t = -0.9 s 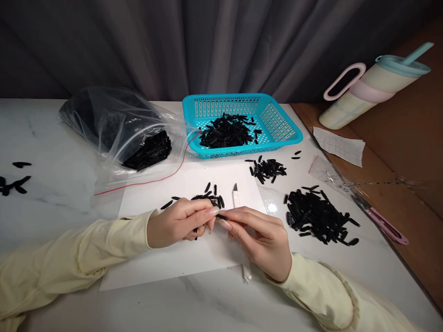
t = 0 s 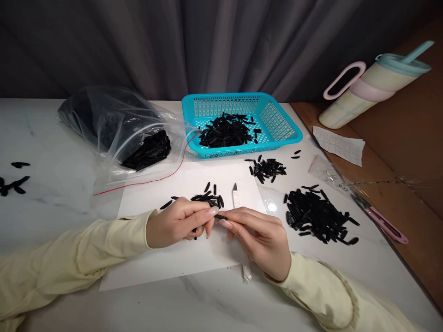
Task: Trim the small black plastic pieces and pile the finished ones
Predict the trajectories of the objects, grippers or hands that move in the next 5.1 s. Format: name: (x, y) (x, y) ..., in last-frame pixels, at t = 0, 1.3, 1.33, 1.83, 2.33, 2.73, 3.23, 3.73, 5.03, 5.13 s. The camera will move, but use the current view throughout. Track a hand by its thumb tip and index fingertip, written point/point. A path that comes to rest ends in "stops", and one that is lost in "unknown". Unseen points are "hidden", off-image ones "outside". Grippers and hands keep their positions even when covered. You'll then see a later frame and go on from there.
small black plastic piece: (220, 217) (324, 198) (328, 201) hidden hidden hidden hidden hidden hidden hidden
handful of black plastic pieces: (195, 230) (196, 224) (196, 224) (189, 219) (191, 216) (173, 202) stops
left hand: (215, 210)/(204, 235) (217, 202)/(208, 231) (217, 202)/(208, 231) (216, 192)/(209, 220) (216, 200)/(205, 214) (196, 171)/(180, 185) (189, 172)/(172, 186) (191, 170)/(177, 187) (190, 179)/(184, 185) (188, 179)/(183, 183)
right hand: (228, 221)/(215, 216) (331, 206)/(321, 203) (339, 210)/(328, 207) (353, 226)/(346, 213) (319, 249)/(323, 279) (243, 240)/(241, 249) (157, 223)/(177, 240) (185, 229)/(199, 245) (158, 218)/(171, 226) (158, 216)/(169, 221)

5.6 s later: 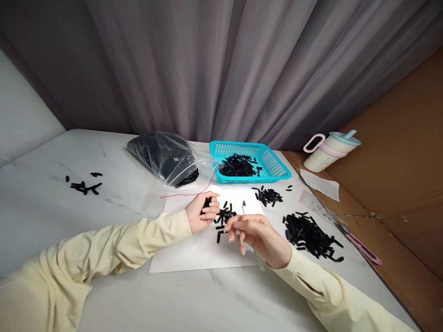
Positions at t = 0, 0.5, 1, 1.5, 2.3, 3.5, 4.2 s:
small black plastic piece: (228, 229) (236, 229) (238, 229) (238, 226) (237, 230) stops
handful of black plastic pieces: (206, 206) (212, 214) (219, 224) (218, 221) (216, 226) (217, 226) (219, 231)
left hand: (218, 195)/(210, 198) (233, 208)/(218, 212) (236, 223)/(222, 237) (240, 218)/(224, 234) (233, 225)/(221, 238) (235, 213)/(218, 228) (236, 220)/(217, 236)
right hand: (234, 223)/(233, 235) (238, 228)/(240, 232) (240, 236)/(240, 240) (244, 232)/(248, 225) (242, 233)/(235, 230) (244, 229)/(239, 230) (241, 232)/(235, 233)

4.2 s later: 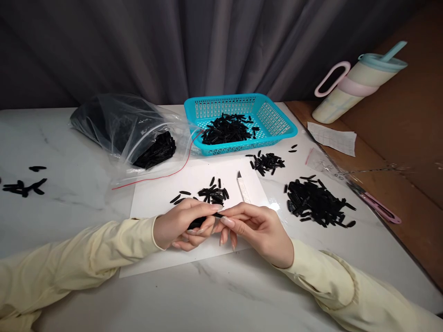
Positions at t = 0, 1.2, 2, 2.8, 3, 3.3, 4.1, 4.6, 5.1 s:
white craft knife: (244, 195) (244, 195) (254, 195) (295, 187) (302, 183) (295, 172) (293, 178) (291, 233) (252, 238)
small black plastic piece: (218, 215) (218, 215) (213, 199) (216, 205) (215, 203) (214, 201) (210, 203) (209, 200) (206, 193)
handful of black plastic pieces: (197, 222) (196, 226) (190, 213) (193, 221) (194, 222) (191, 221) (191, 217) (188, 214) (187, 207)
left hand: (220, 204)/(195, 229) (219, 207)/(198, 230) (214, 195)/(190, 217) (217, 201)/(196, 227) (215, 197)/(194, 229) (212, 194)/(193, 228) (211, 192)/(206, 226) (207, 185)/(205, 221) (202, 181)/(204, 213)
right hand: (225, 222)/(219, 222) (244, 200)/(238, 201) (276, 188)/(272, 173) (249, 200)/(252, 205) (249, 197)/(254, 202) (228, 202)/(240, 204) (223, 203)/(238, 209) (223, 207)/(233, 218) (220, 205)/(220, 218)

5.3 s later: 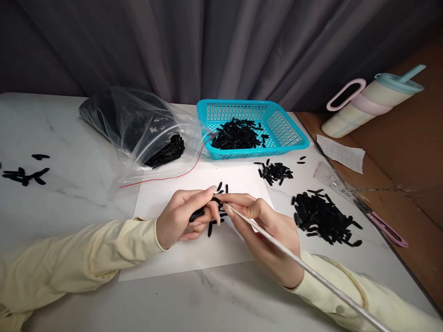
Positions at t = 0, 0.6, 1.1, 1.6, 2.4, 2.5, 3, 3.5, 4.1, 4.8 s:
white craft knife: (299, 264) (323, 228) (325, 221) (316, 211) (292, 197) (292, 195) (307, 194) (311, 193) (293, 193) (288, 194)
left hand: (214, 187)/(217, 219) (213, 189)/(218, 218) (215, 192)/(217, 222) (215, 193)/(216, 223) (215, 191)/(212, 222) (214, 193)/(211, 225) (218, 197)/(207, 229) (218, 197)/(207, 229) (214, 193)/(206, 226) (213, 192)/(207, 223)
right hand: (230, 212)/(235, 224) (231, 203)/(255, 220) (232, 204)/(255, 222) (231, 202)/(249, 219) (233, 205)/(245, 213) (235, 203)/(246, 211) (235, 205)/(250, 215) (234, 205)/(255, 217) (232, 202)/(246, 210) (232, 202)/(243, 210)

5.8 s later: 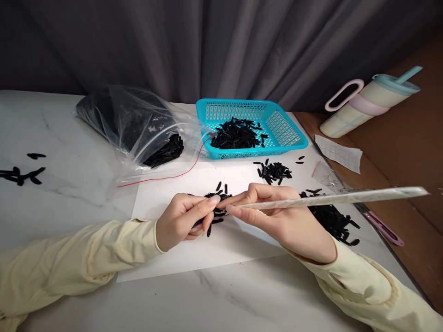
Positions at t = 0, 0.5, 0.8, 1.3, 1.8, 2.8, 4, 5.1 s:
white craft knife: (322, 200) (259, 271) (285, 254) (257, 214) stops
small black plastic piece: (219, 209) (217, 200) (224, 204) (234, 228) (234, 237) stops
handful of black plastic pieces: (198, 222) (198, 212) (202, 220) (208, 243) (209, 247) stops
left hand: (218, 199)/(201, 232) (220, 189)/(204, 217) (227, 197)/(212, 223) (234, 220)/(215, 244) (237, 224)/(215, 256) (239, 223)/(216, 249) (235, 224)/(213, 251) (232, 225)/(210, 260)
right hand: (230, 208)/(257, 220) (229, 217)/(220, 220) (256, 206)/(244, 201) (234, 239)/(235, 230) (242, 240)/(230, 240) (240, 239)/(231, 239) (242, 237)/(233, 237) (241, 243)/(236, 239)

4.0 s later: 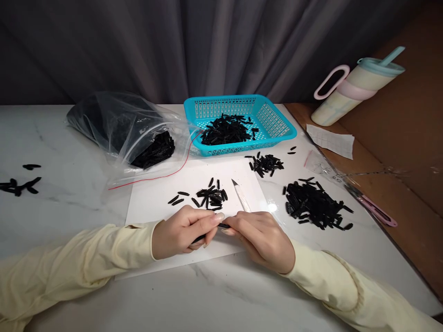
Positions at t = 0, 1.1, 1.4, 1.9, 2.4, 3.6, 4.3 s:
white craft knife: (244, 205) (244, 205) (244, 205) (244, 205) (251, 215) (310, 188) (306, 183)
small black plastic piece: (224, 226) (223, 229) (223, 228) (222, 223) (219, 221) (218, 214) (214, 207)
handful of black plastic pieces: (199, 239) (199, 240) (199, 241) (200, 238) (193, 224) (200, 231) (190, 217)
left hand: (223, 215)/(202, 242) (221, 217)/(200, 251) (223, 215)/(207, 250) (218, 215)/(206, 239) (217, 215)/(201, 237) (216, 206)/(202, 230) (208, 204)/(196, 224)
right hand: (230, 228)/(225, 229) (230, 233)/(224, 230) (231, 231)/(225, 228) (246, 198)/(244, 198) (251, 197)/(241, 193) (245, 203)/(244, 209) (232, 203)/(237, 211)

